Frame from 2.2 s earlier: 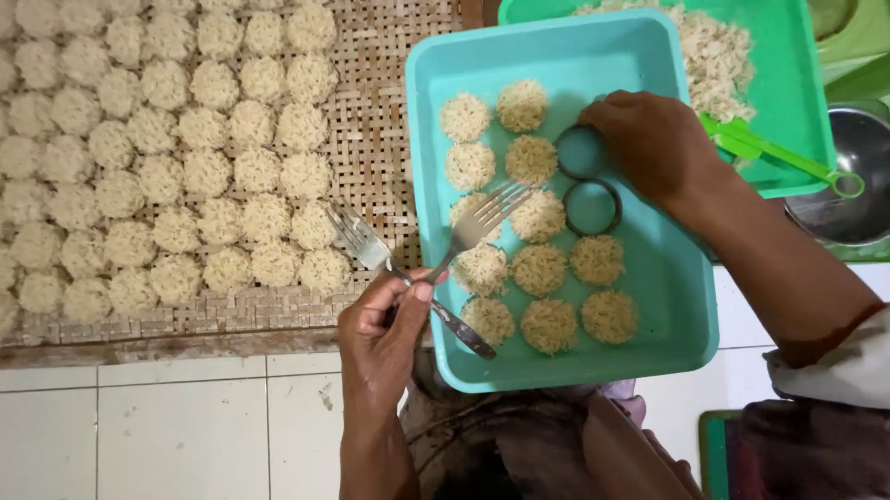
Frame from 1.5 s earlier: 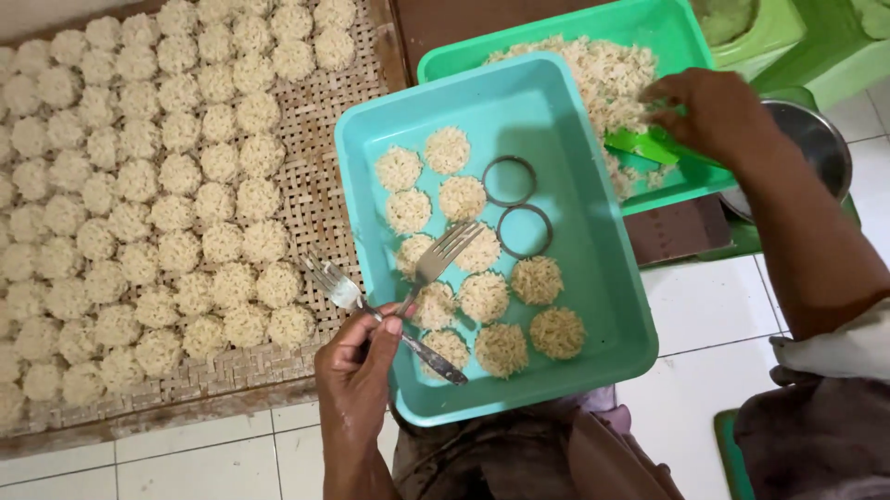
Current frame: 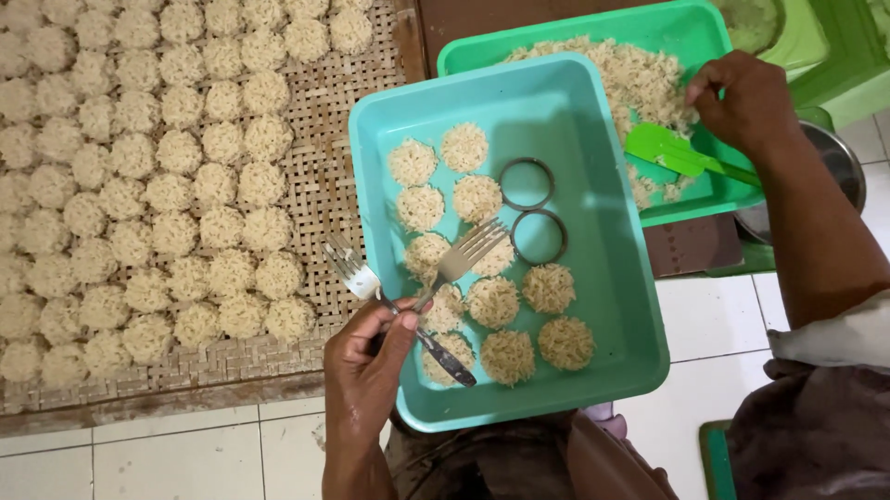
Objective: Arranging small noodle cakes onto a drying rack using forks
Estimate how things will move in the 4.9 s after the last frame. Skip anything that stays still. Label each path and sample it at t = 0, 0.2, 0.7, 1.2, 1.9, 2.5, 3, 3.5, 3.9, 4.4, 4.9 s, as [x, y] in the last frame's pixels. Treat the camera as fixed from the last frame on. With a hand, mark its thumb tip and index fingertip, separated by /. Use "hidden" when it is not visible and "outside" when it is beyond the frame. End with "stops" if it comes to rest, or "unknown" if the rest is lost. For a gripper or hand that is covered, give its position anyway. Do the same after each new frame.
metal fork: [392, 307] [391, 309] [389, 312] [390, 316] [390, 317] [383, 330] [381, 331] [387, 329] [387, 327] [390, 322] [385, 303]
metal fork: [434, 286] [433, 287] [430, 289] [432, 294] [434, 294] [427, 304] [427, 303] [430, 303] [430, 303] [433, 299] [426, 276]
clump of pale noodles: hidden hidden hidden [696, 115] [617, 181] [533, 234] [543, 230] [537, 233] stops
left hand: [414, 321]/[423, 306] [413, 322]/[425, 307] [409, 325]/[419, 308] [410, 331]/[420, 330] [411, 333]/[416, 315] [402, 342]/[411, 324] [401, 344]/[409, 324] [406, 343]/[414, 323] [404, 341]/[414, 324] [409, 336]/[420, 318] [403, 315]/[414, 310]
right hand: [699, 96]/[699, 103] [706, 88]/[709, 93] [707, 112]/[708, 112] [695, 131]/[685, 120] [638, 194]/[614, 161] [559, 234]/[538, 216] [579, 208]/[539, 203] [573, 220]/[556, 211] [561, 246]/[530, 195] [663, 87]/[661, 84] [691, 59]/[696, 61]

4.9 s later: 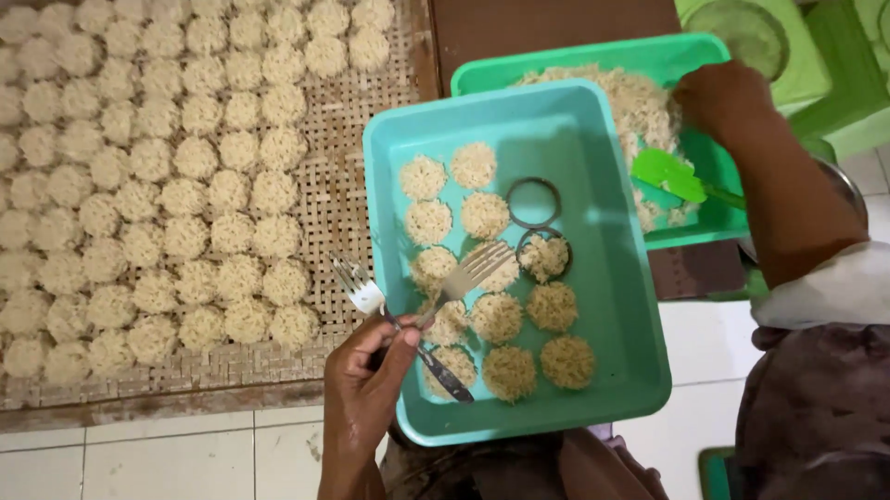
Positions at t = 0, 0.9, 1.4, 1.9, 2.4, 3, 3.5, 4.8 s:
metal fork: [395, 325] [410, 327] [408, 328] [407, 332] [402, 334] [392, 343] [381, 345] [379, 348]
metal fork: [437, 300] [453, 306] [451, 309] [451, 311] [447, 313] [436, 317] [425, 321] [422, 324]
clump of pale noodles: hidden [695, 130] [690, 130] [691, 137] [725, 91] [586, 151] [543, 185] [549, 180]
left hand: [414, 338]/[423, 333] [426, 343]/[433, 327] [427, 343]/[432, 328] [426, 347]/[432, 329] [422, 350]/[427, 332] [409, 354]/[418, 337] [399, 360]/[407, 340] [396, 363]/[405, 342]
right hand: [685, 102]/[689, 105] [706, 117]/[716, 113] [694, 133]/[709, 128] [699, 149]/[697, 122] [727, 108]/[730, 89] [596, 177]/[574, 138] [574, 178]/[546, 156] [574, 175]/[572, 171]

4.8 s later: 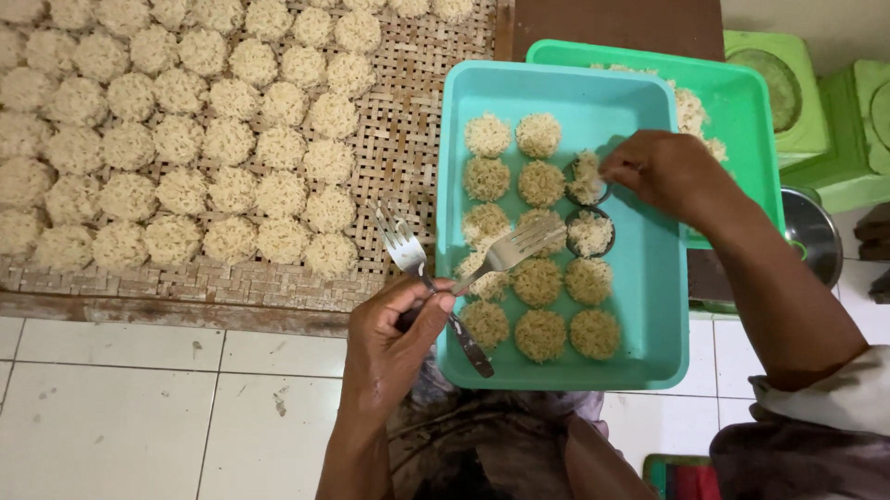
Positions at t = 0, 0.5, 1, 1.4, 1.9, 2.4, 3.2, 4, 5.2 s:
metal fork: [431, 287] [434, 287] [435, 290] [435, 291] [435, 288] [435, 286] [568, 286] [681, 253] [646, 247]
metal fork: [480, 271] [482, 272] [484, 274] [484, 275] [484, 274] [484, 272] [592, 273] [536, 247] [539, 249]
left hand: [451, 303]/[455, 288] [455, 304]/[458, 291] [456, 307]/[459, 292] [456, 307]/[458, 295] [453, 306]/[459, 289] [454, 306]/[457, 289] [570, 293]/[569, 272] [525, 261]/[525, 244] [527, 260]/[530, 246]
right hand: [612, 177]/[610, 174] [627, 174]/[617, 151] [601, 178]/[612, 176] [600, 150]/[579, 146] [601, 167]/[605, 167] [590, 176]/[601, 169] [607, 299]/[605, 290] [698, 277]/[719, 267] [672, 272]/[684, 269]

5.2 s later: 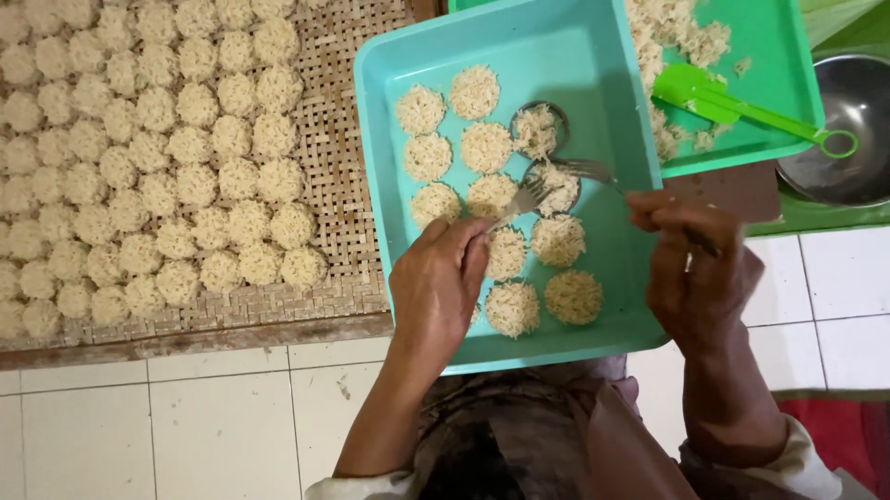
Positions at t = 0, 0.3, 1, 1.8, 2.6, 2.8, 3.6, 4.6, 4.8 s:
metal fork: [626, 194] [620, 208] [621, 201] [639, 204] [622, 204] [606, 205] [606, 203] [620, 205] [648, 204]
metal fork: [495, 225] [494, 226] [501, 225] [498, 223] [466, 229] [463, 234] [481, 231] [489, 243] [486, 244]
left hand: [483, 241]/[486, 224] [482, 241]/[485, 224] [488, 237]/[492, 220] [489, 235]/[490, 219] [456, 244]/[457, 226] [451, 248]/[452, 235] [476, 239]/[478, 225] [483, 251]/[486, 241] [482, 254]/[484, 242]
right hand: [668, 218]/[673, 216] [657, 227]/[660, 223] [662, 238]/[663, 224] [686, 237]/[692, 223] [663, 224]/[669, 219] [642, 218]/[642, 215] [644, 209]/[644, 199] [670, 209]/[650, 208] [705, 209]/[682, 221]

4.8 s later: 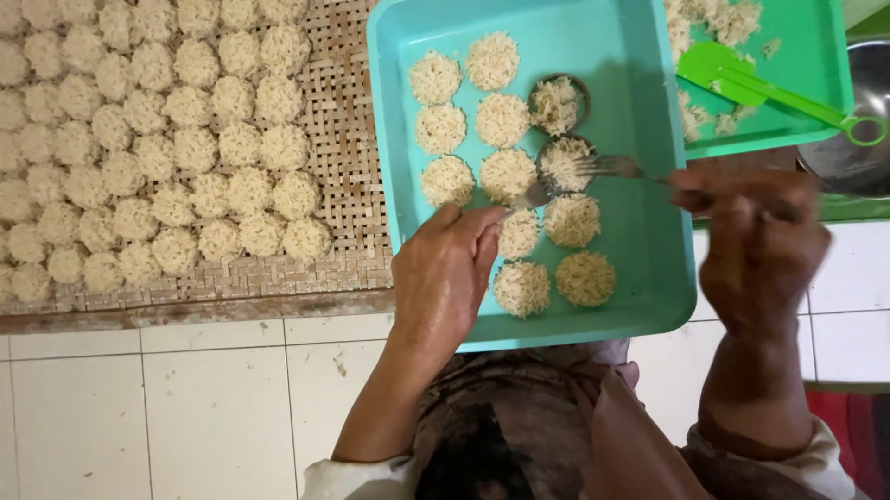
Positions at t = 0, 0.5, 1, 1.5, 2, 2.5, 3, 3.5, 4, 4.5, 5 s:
metal fork: [670, 181] [668, 185] [688, 191] [679, 184] [641, 181] [638, 178] [650, 176] [689, 175] [650, 92] [674, 72] [677, 72]
metal fork: [498, 218] [512, 212] [515, 204] [518, 201] [470, 201] [459, 198] [471, 206] [493, 207] [489, 164] [501, 102] [503, 106]
left hand: [493, 228]/[497, 216] [503, 224]/[505, 209] [511, 211]/[509, 200] [503, 213]/[508, 200] [462, 221]/[461, 195] [444, 221]/[445, 198] [464, 224]/[465, 201] [487, 219]/[489, 202] [477, 175]/[482, 159] [489, 111]/[492, 101] [495, 112]/[495, 103]
right hand: [732, 187]/[705, 199] [720, 193]/[722, 194] [728, 192]/[731, 192] [705, 187]/[731, 190] [666, 184]/[679, 182] [687, 185]/[674, 174] [716, 178]/[702, 166] [755, 177]/[754, 166] [691, 87]/[701, 84] [721, 69]/[713, 63] [716, 68]/[707, 66]

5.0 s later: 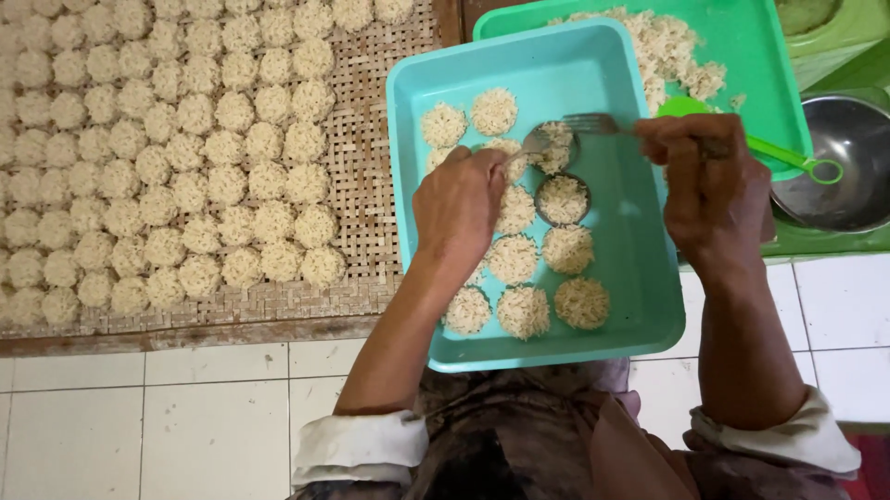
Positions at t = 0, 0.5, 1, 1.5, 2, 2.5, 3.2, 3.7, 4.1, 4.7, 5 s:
metal fork: [645, 133] [623, 145] [625, 130] [621, 138] [671, 135] [648, 132] [657, 134] [614, 144] [609, 139] [619, 140] [636, 140]
metal fork: [506, 161] [511, 157] [501, 158] [508, 156] [487, 151] [509, 172] [509, 167] [472, 159] [473, 164] [494, 160] [492, 156]
left hand: [500, 165]/[500, 159] [509, 162]/[509, 156] [494, 165]/[496, 158] [503, 160]/[503, 155] [483, 155]/[485, 145] [496, 176]/[504, 168] [498, 174]/[504, 165] [465, 161]/[471, 156] [466, 167]/[471, 159] [485, 165]/[491, 162] [482, 162]/[485, 158]
right hand: [675, 130]/[668, 129] [644, 161]/[641, 162] [649, 137]/[654, 137] [651, 137]/[655, 135] [721, 122]/[700, 126] [682, 121]/[690, 119] [696, 113]/[691, 114] [650, 131]/[643, 135] [641, 127]/[635, 130] [652, 130]/[639, 136] [677, 129]/[674, 126]

